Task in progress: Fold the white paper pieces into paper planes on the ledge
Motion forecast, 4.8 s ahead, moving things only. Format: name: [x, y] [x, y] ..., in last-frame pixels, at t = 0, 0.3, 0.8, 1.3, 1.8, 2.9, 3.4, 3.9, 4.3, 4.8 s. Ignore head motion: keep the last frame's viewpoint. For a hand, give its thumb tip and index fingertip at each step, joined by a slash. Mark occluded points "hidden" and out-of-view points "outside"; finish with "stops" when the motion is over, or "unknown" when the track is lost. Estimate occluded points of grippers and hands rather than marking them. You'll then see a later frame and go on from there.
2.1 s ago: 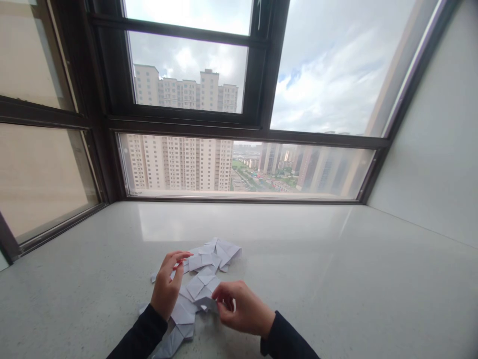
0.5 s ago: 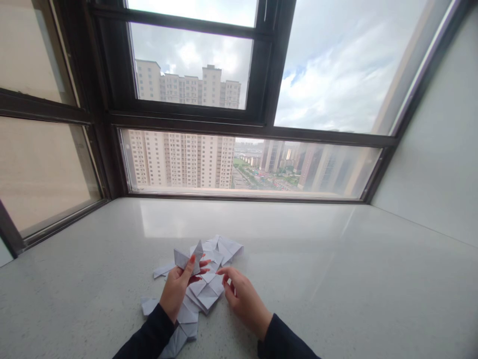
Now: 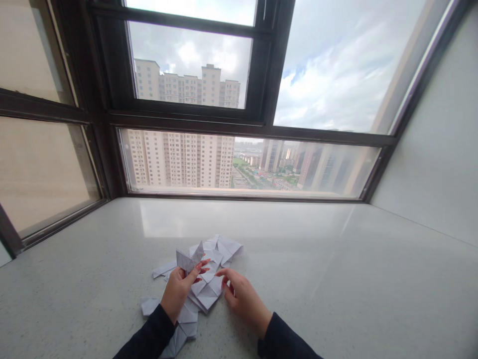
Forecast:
white V-shaped folded paper: [190, 260] [194, 260] [203, 266] [214, 281] [216, 279] [237, 257] [236, 258] [233, 258] [233, 258] [238, 256]
white V-shaped folded paper: [176, 341] [176, 341] [176, 341] [176, 341] [176, 341] [176, 341] [176, 341] [184, 344] [196, 331] [208, 268]
left hand: [204, 265]/[208, 261] [207, 268]/[211, 266] [216, 279]/[214, 257] [228, 298]/[218, 261] [228, 297]/[222, 265] [199, 272]/[199, 262] [205, 275]/[204, 256] outside/[204, 314] [202, 329]/[214, 304] [204, 266]/[196, 265]
right hand: [226, 288]/[215, 280] [224, 287]/[215, 279] [221, 275]/[221, 268] [218, 288]/[221, 288] [219, 282]/[219, 283] [239, 257]/[240, 266] [238, 258]/[239, 266] [236, 260]/[237, 267] [236, 260]/[236, 266] [241, 259]/[241, 267]

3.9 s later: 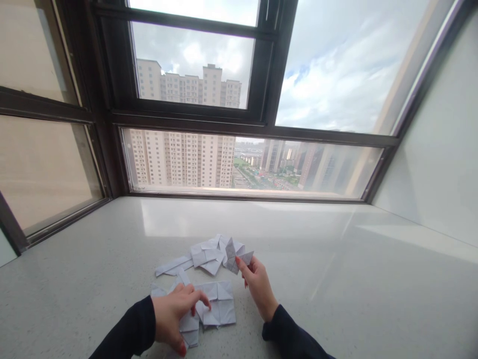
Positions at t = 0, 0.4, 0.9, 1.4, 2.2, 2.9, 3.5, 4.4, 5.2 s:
white V-shaped folded paper: [235, 257] [235, 257] [240, 255] [226, 265] [226, 266] [224, 267] [222, 268] [228, 262] [226, 261]
white V-shaped folded paper: [188, 339] [201, 326] [211, 266] [214, 266] [215, 264] hidden hidden hidden hidden
white V-shaped folded paper: [158, 294] [158, 294] [158, 294] [158, 294] [158, 294] [158, 294] [158, 294] [158, 294] [177, 255]
left hand: outside/[206, 311] [205, 326]/[216, 301] [206, 265]/[199, 264] [220, 276]/[218, 264] [223, 283]/[219, 261] [223, 281]/[223, 266] [223, 277]/[223, 267] [188, 279]/[191, 269] [180, 255]/[174, 259]
right hand: [238, 259]/[239, 266] [238, 259]/[237, 265] [243, 258]/[243, 265] [232, 266]/[227, 266] [232, 267]/[230, 265] [227, 271]/[224, 268] [229, 267]/[227, 260] [226, 272]/[222, 270] [225, 272]/[222, 270]

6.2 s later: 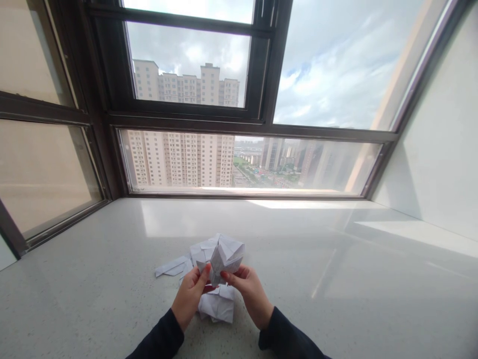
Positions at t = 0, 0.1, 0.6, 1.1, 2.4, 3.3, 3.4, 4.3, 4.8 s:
white V-shaped folded paper: [205, 270] [204, 268] [207, 266] [214, 279] hidden hidden hidden hidden hidden
left hand: [212, 268]/[216, 271] [211, 268]/[213, 267] [220, 282]/[219, 276] [219, 297]/[224, 281] [218, 277]/[222, 277] [219, 278]/[219, 271] [219, 278]/[220, 272] [219, 279]/[217, 284] [218, 279]/[215, 283]
right hand: [223, 275]/[218, 271] [221, 279]/[217, 273] [222, 278]/[220, 273] [220, 278]/[218, 277] [222, 271]/[224, 267] [222, 274]/[228, 279] [222, 274]/[226, 278] [220, 275]/[222, 280] [219, 276]/[222, 279]

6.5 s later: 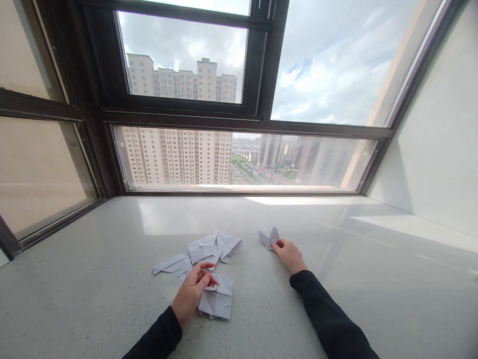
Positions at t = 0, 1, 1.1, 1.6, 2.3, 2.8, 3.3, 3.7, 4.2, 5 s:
white square folded paper: [218, 298] [218, 298] [218, 298] [221, 288] [224, 265] [216, 267] [224, 256] stops
left hand: [212, 273]/[214, 267] [214, 279]/[218, 276] [213, 278]/[217, 274] [210, 277]/[216, 274] [207, 266]/[205, 260] [212, 269]/[205, 256] [203, 265]/[205, 254] [205, 278]/[207, 266] [205, 277]/[204, 260] [207, 279]/[210, 263]
right hand: [273, 244]/[274, 248] [269, 238]/[267, 229] [251, 245]/[248, 242] [219, 291]/[223, 278] [233, 252]/[231, 262] [231, 254]/[226, 264] [231, 254]/[234, 270] [235, 252]/[238, 268] [235, 252]/[237, 266] [231, 255]/[234, 271]

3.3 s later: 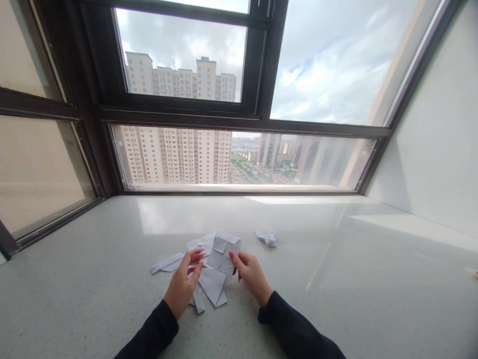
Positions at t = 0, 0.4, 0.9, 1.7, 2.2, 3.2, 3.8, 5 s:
white square folded paper: [223, 255] [227, 255] [227, 254] [225, 256] [226, 256] [220, 274] [214, 268] [216, 277]
left hand: [203, 264]/[204, 253] [204, 277]/[206, 265] [204, 277]/[204, 260] [206, 278]/[209, 263] [206, 271]/[203, 248] [215, 273]/[207, 249] [210, 269]/[203, 248] [210, 268]/[208, 253]
right hand: [230, 253]/[233, 269] [234, 251]/[237, 267] [234, 252]/[236, 266] [230, 254]/[234, 271] [231, 255]/[235, 270] [222, 267]/[223, 281] [227, 259]/[231, 266] [224, 262]/[229, 269]

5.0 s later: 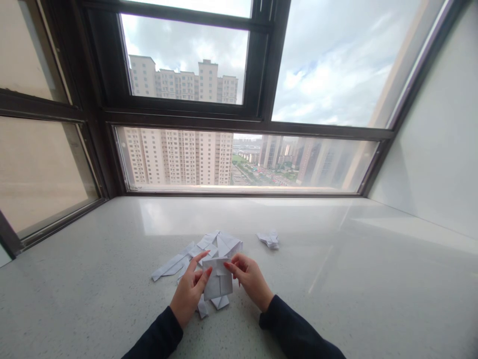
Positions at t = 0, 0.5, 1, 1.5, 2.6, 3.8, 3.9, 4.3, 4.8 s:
white square folded paper: [217, 278] [217, 278] [216, 278] [216, 279] [228, 256] [225, 273] [226, 273] [221, 281] [219, 280]
small white square folded paper: [205, 244] [205, 244] [205, 244] [205, 244] [205, 244] [226, 261] [224, 261] [214, 267] [213, 266]
left hand: [211, 269]/[209, 254] [213, 271]/[213, 258] [212, 270]/[213, 258] [218, 277]/[211, 259] [187, 278]/[203, 269] [200, 290]/[219, 286] [202, 289]/[216, 287] [212, 274]/[200, 251] [215, 274]/[213, 264]
right hand: [226, 263]/[231, 271] [225, 263]/[230, 270] [223, 268]/[226, 273] [223, 269]/[229, 276] [235, 254]/[232, 258] [227, 266]/[229, 268] [226, 265]/[228, 270] [221, 272]/[223, 276] [227, 260]/[228, 263]

